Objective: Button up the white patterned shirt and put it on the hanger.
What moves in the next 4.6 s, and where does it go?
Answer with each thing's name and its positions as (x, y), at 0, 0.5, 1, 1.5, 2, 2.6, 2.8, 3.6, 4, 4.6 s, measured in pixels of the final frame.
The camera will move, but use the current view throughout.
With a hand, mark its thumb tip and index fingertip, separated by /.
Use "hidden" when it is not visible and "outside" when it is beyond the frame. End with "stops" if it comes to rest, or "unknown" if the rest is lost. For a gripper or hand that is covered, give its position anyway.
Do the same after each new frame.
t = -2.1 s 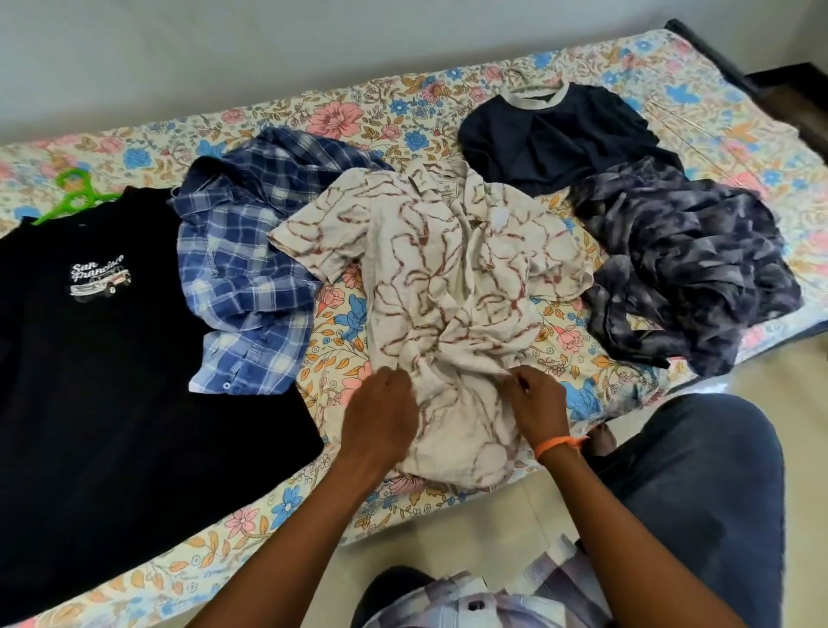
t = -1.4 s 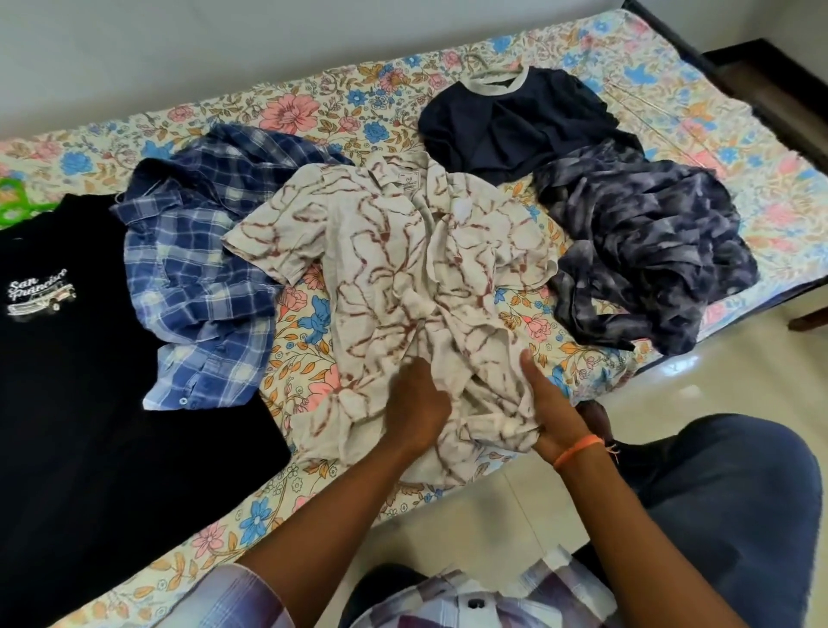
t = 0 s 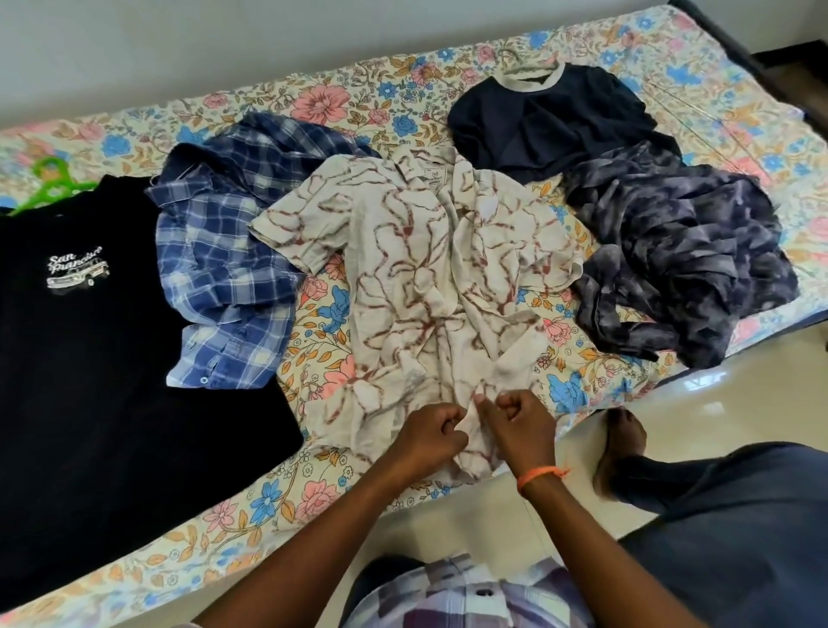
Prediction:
left hand: (461, 435)/(455, 440) (473, 456)/(490, 419) (388, 373)/(389, 373) (390, 373)/(395, 380) (431, 383)/(442, 393) (433, 383)/(443, 399) (435, 380)/(445, 400) (440, 390)/(450, 396) (441, 393)/(447, 395) (436, 389)/(427, 412)
right hand: (478, 394)/(498, 407) (478, 405)/(508, 392) (494, 404)/(493, 408) (499, 409)/(501, 416) (448, 392)/(446, 398) (447, 397)/(439, 409) (447, 399)/(437, 401) (439, 399)/(444, 393) (446, 403)/(455, 391) (445, 403)/(457, 391)

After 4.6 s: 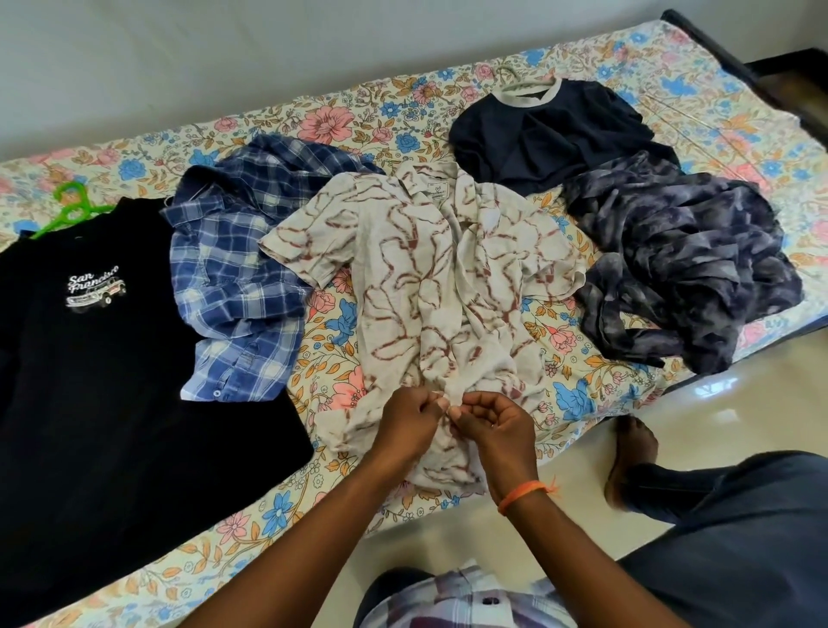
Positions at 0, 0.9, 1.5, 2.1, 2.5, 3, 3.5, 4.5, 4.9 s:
left hand: (443, 398)/(435, 422) (454, 400)/(457, 418) (448, 405)/(446, 410) (440, 391)/(444, 408) (436, 435)/(427, 432) (436, 389)/(441, 390) (435, 390)/(438, 403) (457, 391)/(458, 402) (456, 390)/(454, 406)
right hand: (452, 412)/(465, 400) (455, 417)/(458, 403) (448, 417)/(460, 401) (458, 408)/(457, 407) (475, 393)/(471, 387) (450, 404)/(467, 412) (468, 403)/(467, 413) (467, 394)/(467, 397) (464, 394)/(467, 399)

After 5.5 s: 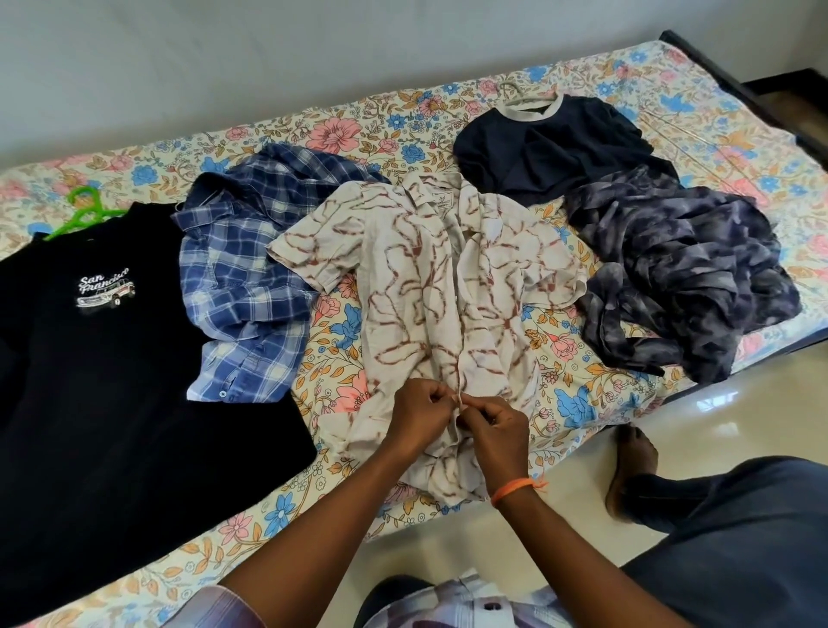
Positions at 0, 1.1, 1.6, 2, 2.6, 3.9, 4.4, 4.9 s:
left hand: (452, 395)/(452, 410) (455, 397)/(458, 396) (447, 387)/(448, 411) (440, 392)/(446, 403) (440, 392)/(439, 410) (439, 357)/(445, 356) (447, 361)/(447, 379) (452, 356)/(457, 372)
right hand: (464, 410)/(458, 398) (456, 402)/(461, 394) (454, 405)/(462, 395) (456, 403)/(461, 396) (459, 401)/(470, 395) (456, 370)/(467, 378) (477, 360)/(476, 370) (465, 363)/(464, 368)

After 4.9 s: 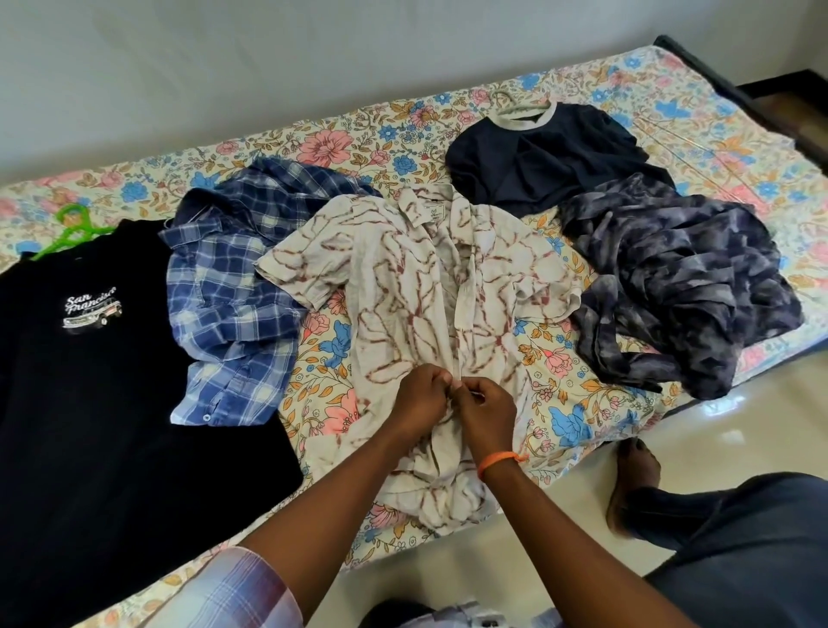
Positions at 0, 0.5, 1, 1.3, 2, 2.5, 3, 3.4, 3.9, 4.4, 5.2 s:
white patterned shirt: (436, 350) (435, 349) (434, 348) (433, 347) (432, 348) (433, 351) (437, 344) (440, 341) (441, 338) stops
left hand: (442, 375)/(448, 391) (441, 374)/(445, 392) (457, 363)/(450, 389) (447, 371)/(448, 387) (444, 378)/(444, 382) (448, 372)/(442, 396) (447, 390)/(441, 368) (447, 341)/(428, 340) (445, 334)/(446, 343) (451, 329)/(453, 336) (449, 332)/(453, 338)
right hand: (455, 382)/(454, 387) (460, 394)/(452, 381) (455, 391)/(450, 378) (452, 392)/(447, 381) (451, 382)/(457, 378) (458, 385)/(460, 384) (457, 346)/(443, 341) (450, 357)/(469, 349) (463, 352)/(467, 350) (466, 333)/(466, 331) (458, 334)/(462, 353)

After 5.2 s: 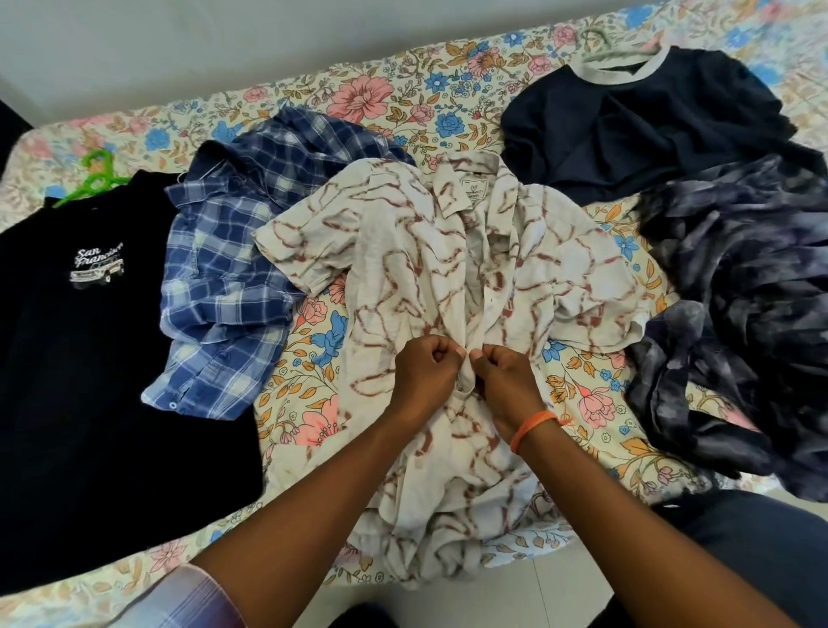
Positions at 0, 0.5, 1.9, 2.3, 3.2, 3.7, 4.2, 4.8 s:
left hand: (457, 349)/(461, 357) (458, 352)/(462, 357) (461, 335)/(461, 357) (450, 337)/(448, 363) (453, 329)/(462, 347) (454, 352)/(454, 334) (461, 292)/(443, 297) (458, 288)/(454, 296)
right hand: (469, 351)/(470, 377) (477, 351)/(471, 357) (461, 365)/(452, 349) (458, 353)/(465, 352) (460, 337)/(470, 336) (475, 314)/(456, 308) (466, 295)/(485, 308) (483, 309)/(483, 312)

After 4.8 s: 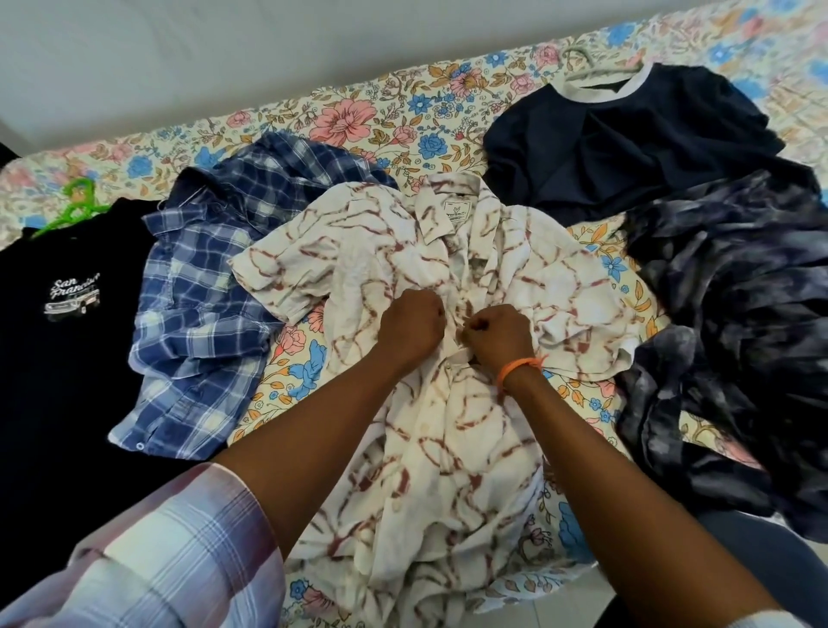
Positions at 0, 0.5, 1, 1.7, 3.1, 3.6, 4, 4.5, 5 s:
left hand: (439, 314)/(437, 322) (460, 338)/(465, 353) (459, 339)/(473, 356) (453, 334)/(454, 359) (459, 330)/(461, 348) (462, 321)/(457, 333) (458, 332)/(454, 353) (448, 349)/(457, 332) (446, 313)/(449, 321)
right hand: (466, 335)/(467, 339) (477, 336)/(477, 341) (479, 345)/(477, 351) (465, 349)/(466, 349) (469, 345)/(476, 335) (475, 338)/(476, 334) (477, 335)/(473, 339) (477, 328)/(466, 327) (479, 323)/(506, 329)

